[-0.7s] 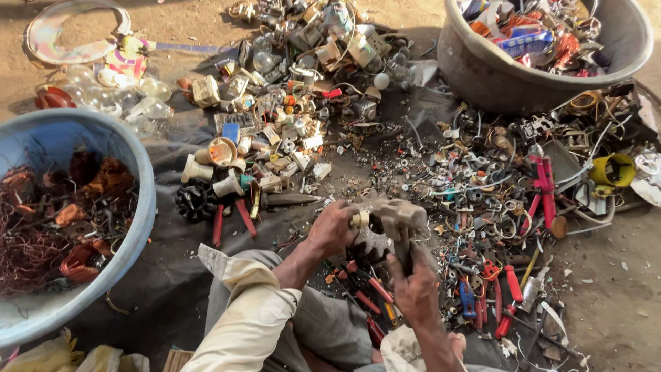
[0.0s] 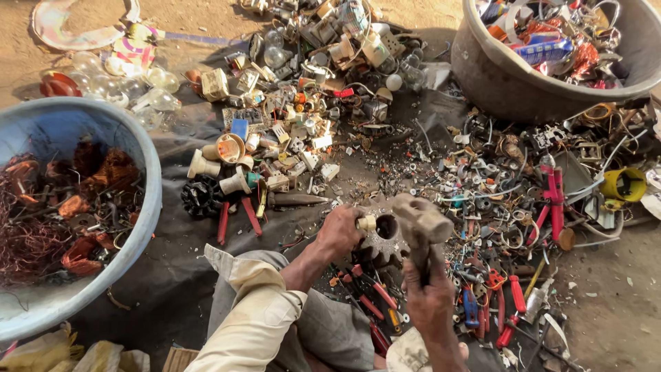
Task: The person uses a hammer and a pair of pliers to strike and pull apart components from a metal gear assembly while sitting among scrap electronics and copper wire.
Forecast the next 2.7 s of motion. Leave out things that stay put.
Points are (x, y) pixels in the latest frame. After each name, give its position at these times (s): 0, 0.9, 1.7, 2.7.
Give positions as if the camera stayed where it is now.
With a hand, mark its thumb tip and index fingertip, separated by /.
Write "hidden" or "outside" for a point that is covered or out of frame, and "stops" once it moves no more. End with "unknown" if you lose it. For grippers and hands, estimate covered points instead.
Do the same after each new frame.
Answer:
metal hammer: (421, 225) (464, 224) (500, 262) (600, 307)
right hand: (406, 263)/(412, 249) (436, 271)/(433, 265) (420, 277)/(430, 261) (522, 312)/(518, 277)

